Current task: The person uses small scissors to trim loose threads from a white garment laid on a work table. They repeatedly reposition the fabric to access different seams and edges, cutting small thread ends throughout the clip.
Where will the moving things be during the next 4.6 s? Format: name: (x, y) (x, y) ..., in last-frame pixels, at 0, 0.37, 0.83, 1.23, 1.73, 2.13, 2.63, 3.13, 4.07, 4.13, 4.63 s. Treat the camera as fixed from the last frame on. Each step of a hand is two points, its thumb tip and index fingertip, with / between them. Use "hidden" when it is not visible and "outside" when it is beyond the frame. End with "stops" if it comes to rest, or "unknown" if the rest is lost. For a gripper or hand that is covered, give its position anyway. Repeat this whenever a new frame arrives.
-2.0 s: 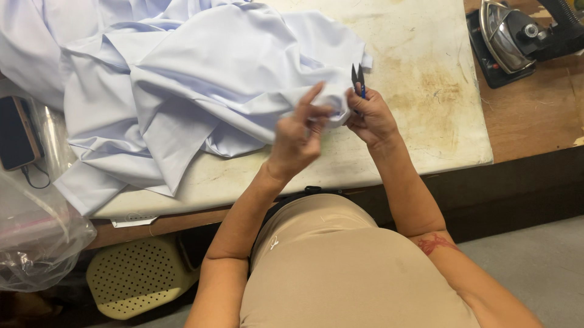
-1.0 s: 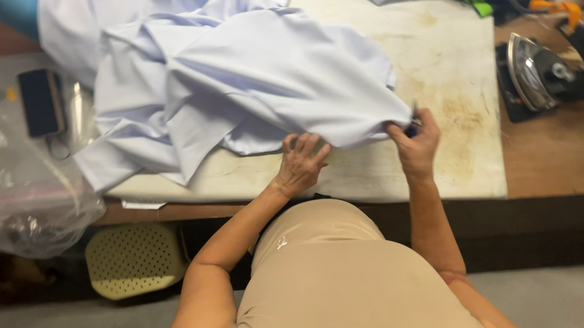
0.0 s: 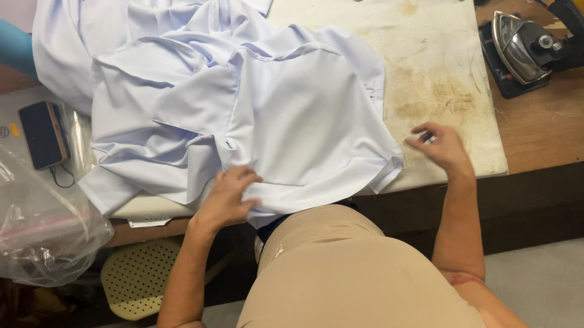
white garment: (246, 123) (255, 125) (260, 137) (253, 135) (249, 137) (241, 131) (157, 66) (216, 101) (220, 115) (221, 119) (210, 126)
small blue-handled scissors: (426, 137) (441, 165) (383, 80) (389, 72) (397, 71) (381, 64) (405, 73) (430, 82) (407, 129) (406, 134) (368, 46)
left hand: (251, 199)/(252, 175) (195, 189)/(201, 174) (318, 131)/(322, 90) (335, 104)/(328, 83) (222, 76)/(226, 73) (183, 116)/(174, 112) outside (133, 156)/(107, 157) (196, 159)/(158, 143) (196, 160)/(159, 144) (215, 111)/(215, 87)
right hand: (405, 144)/(412, 136) (425, 169)/(428, 163) (375, 80)/(374, 78) (378, 74)/(375, 72) (393, 68)/(388, 67) (376, 70)/(379, 71) outside (412, 84)/(429, 79) (397, 134)/(416, 127) (401, 142)/(416, 139) (360, 53)/(362, 55)

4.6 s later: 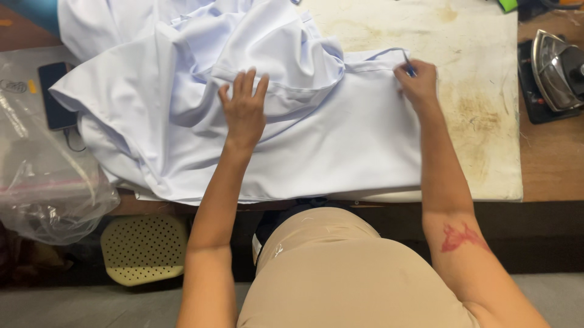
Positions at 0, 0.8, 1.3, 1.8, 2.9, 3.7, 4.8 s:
white garment: (242, 114) (260, 90) (246, 99) (282, 80) (255, 75) (256, 109) (280, 87)
small blue-handled scissors: (408, 66) (459, 113) (366, 110) (529, 61) hidden (477, 112) (512, 120)
left hand: (252, 100)/(257, 77) (179, 152)/(181, 147) (213, 122)/(183, 113) (135, 115)/(128, 109) (132, 59)/(134, 68) (173, 181)/(167, 173) (193, 159)/(194, 130)
right hand: (399, 72)/(400, 74) (456, 102)/(456, 107) (358, 109)/(371, 108) (482, 90)/(487, 91) (439, 34)/(441, 40) (464, 120)/(474, 116) (489, 125)/(500, 116)

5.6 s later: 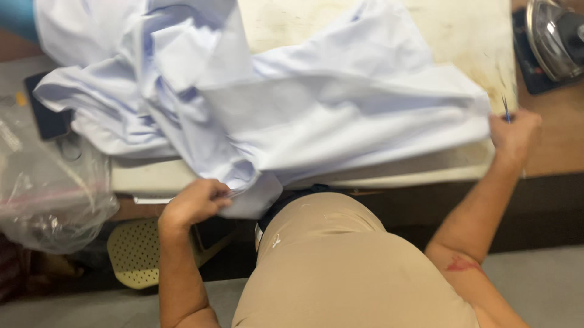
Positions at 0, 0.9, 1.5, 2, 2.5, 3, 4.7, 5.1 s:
white garment: (255, 114) (258, 114) (249, 114) (265, 108) (284, 109) (267, 100) (313, 116) (319, 91)
small blue-handled scissors: (506, 113) (451, 84) (342, 70) (561, 113) (459, 114) hidden hidden (463, 33)
left hand: (228, 195)/(227, 189) (256, 118)/(256, 87) (301, 111)/(288, 88) (298, 125)/(304, 125) (315, 157)/(313, 143) (230, 121)/(217, 105) (237, 134)/(236, 114) (183, 75)/(171, 42)
right hand: (491, 118)/(499, 117) (442, 89)/(458, 85) (331, 87)/(329, 83) (546, 117)/(556, 109) (447, 116)/(461, 118) (488, 1)/(482, 9) unknown

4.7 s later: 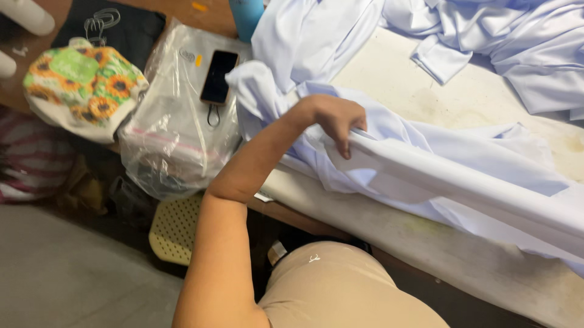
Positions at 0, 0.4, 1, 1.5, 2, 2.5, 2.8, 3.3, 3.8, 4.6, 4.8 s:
white garment: (411, 169) (409, 157) (409, 163) (392, 161) (385, 143) (373, 140) (369, 136) (369, 140) (366, 142) (343, 130) (344, 131)
small blue-handled scissors: hidden (565, 178) (456, 184) (426, 166) (371, 165) (384, 168) (392, 170) (389, 170) (392, 144) (275, 118) (277, 120)
left hand: (342, 148)/(349, 134) (329, 88)/(337, 64) (288, 151)/(292, 108) (280, 186)/(302, 161) (285, 152)/(296, 142) (285, 120)/(277, 83) (248, 135)/(245, 115) (253, 106)/(255, 89) (268, 103)/(268, 97) (262, 113)/(263, 100) (261, 114)/(263, 101)

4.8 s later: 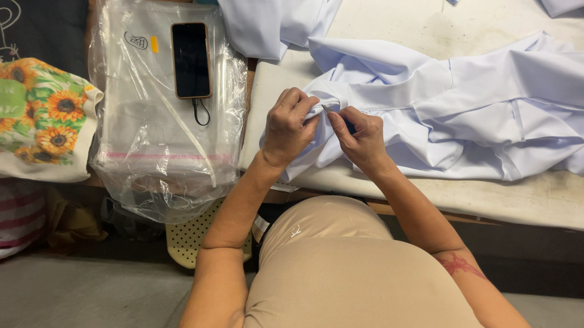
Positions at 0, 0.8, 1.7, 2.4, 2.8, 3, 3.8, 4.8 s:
white garment: (429, 108) (429, 114) (431, 110) (433, 114) (454, 129) (457, 135) (507, 136) (521, 156)
small blue-handled scissors: (336, 116) (395, 100) (369, 113) (370, 113) (389, 120) (486, 122) (492, 134) outside
left hand: (315, 114)/(317, 101) (351, 118)/(355, 96) (350, 108)/(354, 103) (352, 108)/(355, 103) (357, 115)/(360, 103) (373, 112)/(381, 99) (469, 135)/(470, 128) (411, 156)/(403, 147)
right hand: (331, 114)/(335, 123) (400, 99)/(390, 111) (362, 113)/(372, 118) (363, 113)/(370, 119) (385, 117)/(388, 120) (466, 112)/(472, 120) (475, 139)/(473, 136) outside

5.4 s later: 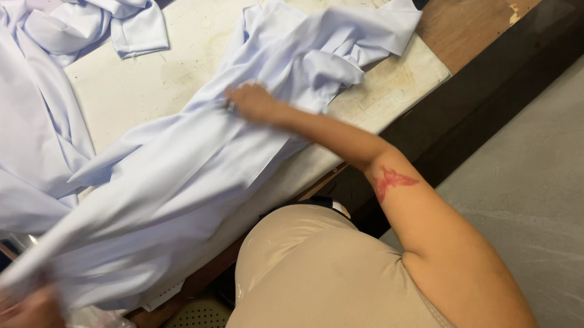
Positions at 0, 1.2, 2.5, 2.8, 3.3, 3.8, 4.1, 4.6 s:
white garment: (224, 146) (183, 154) (173, 175) (168, 171) (241, 123) (128, 80) (141, 109) (147, 110)
small blue-handled scissors: (228, 106) hidden (268, 85) (205, 103) (265, 79) (322, 57) (351, 46) (308, 57)
left hand: (140, 272)/(124, 258) (86, 244)/(84, 208) (204, 137)/(185, 122) (170, 117)/(168, 104) (80, 180)/(69, 181) outside (126, 244)/(107, 227) (63, 213)/(56, 211)
right hand: (234, 105)/(229, 103) (303, 1)/(298, 8) (273, 94)/(260, 85) (209, 108)/(194, 103) unknown

